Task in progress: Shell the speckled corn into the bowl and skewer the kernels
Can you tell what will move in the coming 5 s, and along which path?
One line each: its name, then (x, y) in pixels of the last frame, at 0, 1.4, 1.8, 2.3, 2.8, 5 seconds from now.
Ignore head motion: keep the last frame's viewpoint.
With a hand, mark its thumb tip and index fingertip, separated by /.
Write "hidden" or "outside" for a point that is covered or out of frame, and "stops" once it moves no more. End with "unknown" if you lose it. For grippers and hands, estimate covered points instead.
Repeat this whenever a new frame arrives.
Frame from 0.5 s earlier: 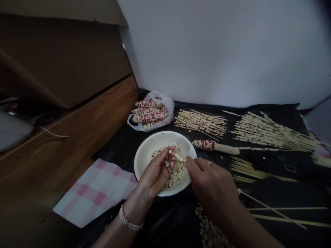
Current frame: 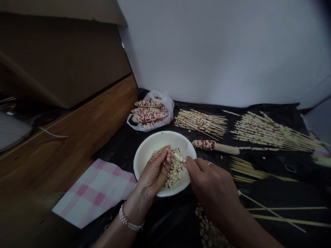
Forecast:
bamboo skewer full of kernels: (229, 186) (228, 188) (227, 187) (225, 185) (214, 176) (198, 208)
handful of corn kernels: (168, 162) (168, 163) (168, 163) (171, 166) (162, 158) (169, 162)
left hand: (167, 152)/(168, 146) (170, 153)/(169, 149) (169, 152)/(171, 147) (174, 154)/(176, 151) (160, 148)/(161, 144) (159, 150)/(167, 151)
right hand: (195, 170)/(189, 166) (194, 170)/(187, 163) (193, 169)/(187, 161) (190, 168)/(186, 161) (190, 164)/(196, 153) unknown

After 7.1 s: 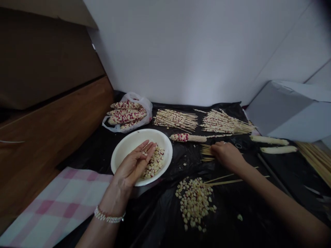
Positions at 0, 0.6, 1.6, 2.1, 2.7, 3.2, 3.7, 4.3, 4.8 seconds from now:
thin bamboo skewer: hidden (212, 158) (187, 159) (187, 161) (191, 162) (192, 162) (193, 165) (184, 158) (180, 160)
handful of corn kernels: (144, 154) (140, 157) (139, 156) (139, 156) (140, 157) (140, 157) (139, 158) (136, 158) (135, 157)
left hand: (147, 159)/(147, 140) (142, 151)/(144, 143) (141, 151)/(141, 146) (141, 151)/(143, 146) (140, 151)/(141, 146) (141, 151)/(142, 146) (143, 151)/(142, 147) (137, 148)/(137, 143) (134, 147)/(134, 143)
right hand: (214, 151)/(215, 155) (193, 148)/(195, 153) (160, 156)/(152, 153) (161, 155)/(154, 150) (160, 157)/(153, 150) (160, 157)/(154, 149) (159, 158)/(153, 150) (162, 155)/(157, 150) (164, 158)/(158, 156)

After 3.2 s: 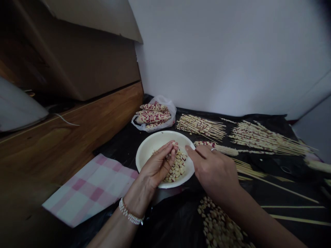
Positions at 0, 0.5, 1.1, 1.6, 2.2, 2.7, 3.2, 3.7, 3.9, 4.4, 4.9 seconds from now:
thin bamboo skewer: (238, 169) (239, 172) (224, 163) (219, 165) (216, 167) (206, 163) (222, 158) (217, 155) (218, 156) (218, 156) (221, 156)
handful of corn kernels: (170, 153) (170, 153) (166, 153) (165, 152) (176, 161) (178, 160) (173, 151) (165, 147) (162, 149) (159, 153) (161, 153)
left hand: (172, 147)/(173, 142) (174, 148)/(174, 143) (168, 143)/(169, 139) (166, 141)/(167, 138) (180, 152)/(180, 147) (185, 152)/(185, 150) (175, 153)/(175, 141) (166, 147)/(164, 138) (164, 146)/(162, 137) stops
right hand: (193, 156)/(187, 147) (193, 157)/(187, 148) (197, 155)/(190, 148) (199, 159)/(192, 155) (191, 158)/(187, 152) (191, 159)/(189, 161) (203, 153)/(198, 153) (208, 154)/(202, 156) (209, 155)/(201, 153) (210, 155)/(200, 154) (212, 155)/(203, 153)

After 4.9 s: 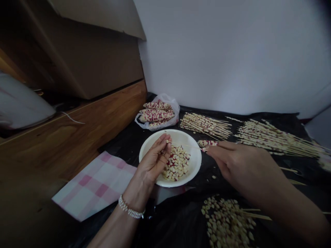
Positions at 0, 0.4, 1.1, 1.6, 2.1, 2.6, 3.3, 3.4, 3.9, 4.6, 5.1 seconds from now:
thin bamboo skewer: (228, 155) (230, 155) (228, 155) (223, 154) (215, 157) (214, 158) (210, 149) (211, 150) (214, 151) (217, 150) (243, 160)
handful of corn kernels: (163, 151) (163, 152) (164, 152) (166, 151) (174, 157) (179, 160) (170, 153) (167, 154) (169, 154) (166, 152) (174, 157)
left hand: (166, 144)/(164, 134) (166, 144)/(165, 134) (166, 140)/(168, 136) (164, 139)/(166, 135) (177, 145)/(179, 140) (185, 154)/(186, 142) (170, 145)/(172, 141) (171, 148)/(172, 143) (174, 154)/(176, 141) (169, 142)/(171, 137) (181, 152)/(182, 142)
right hand: (218, 154)/(207, 152) (221, 155)/(208, 151) (219, 154)/(210, 154) (216, 154)/(205, 152) (208, 156)/(201, 158) (206, 155)/(200, 157) (211, 151)/(202, 146) (212, 152)/(202, 146) (212, 153)/(204, 152) (215, 150)/(205, 151) (202, 152)/(195, 150)

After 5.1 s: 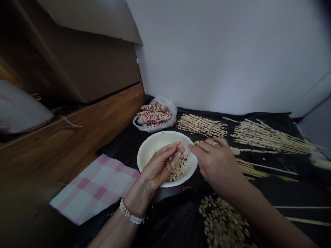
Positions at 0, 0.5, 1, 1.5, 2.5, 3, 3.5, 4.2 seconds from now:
thin bamboo skewer: (234, 159) (238, 159) (234, 157) (237, 160) (234, 186) (232, 189) (232, 186) (222, 162)
handful of corn kernels: (170, 158) (170, 152) (172, 147) (175, 145) (172, 147) (174, 147) (180, 150) hidden
left hand: (177, 153)/(178, 143) (175, 155)/(176, 142) (173, 148)/(175, 143) (174, 147)/(175, 142) (176, 146)/(172, 144) (178, 146)/(174, 146) (185, 152)/(181, 151) (156, 138)/(154, 133)
right hand: (197, 153)/(190, 151) (201, 151)/(193, 150) (201, 152)/(191, 150) (198, 154)/(189, 148) (195, 163)/(187, 152) (195, 164)/(189, 159) (195, 158)/(188, 153) (200, 147)/(196, 147)

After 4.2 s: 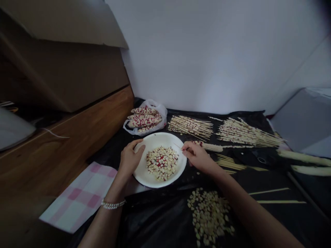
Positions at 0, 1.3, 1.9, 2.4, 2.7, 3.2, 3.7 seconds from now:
white bowl of corn kernels: (159, 160) (194, 175) (195, 172) (198, 155) (199, 152) (174, 163) (173, 163)
thin bamboo skewer: (203, 163) (246, 196) (246, 188) (240, 189) (246, 188) (216, 179) (212, 172)
black plastic sheet: (194, 177) (185, 200) (187, 188) (181, 192) (179, 188) (181, 183) (179, 180)
left hand: (145, 145)/(143, 140) (88, 179)/(91, 180) (135, 164)/(139, 156) (163, 182)/(162, 180) (166, 157)/(167, 154) (144, 154)/(147, 144) (109, 162)/(105, 168)
right hand: (185, 151)/(182, 151) (218, 172)/(218, 168) (219, 168)/(216, 163) (220, 165)/(216, 158) (223, 159)/(219, 153) (198, 159)/(192, 155) (196, 157)/(190, 154)

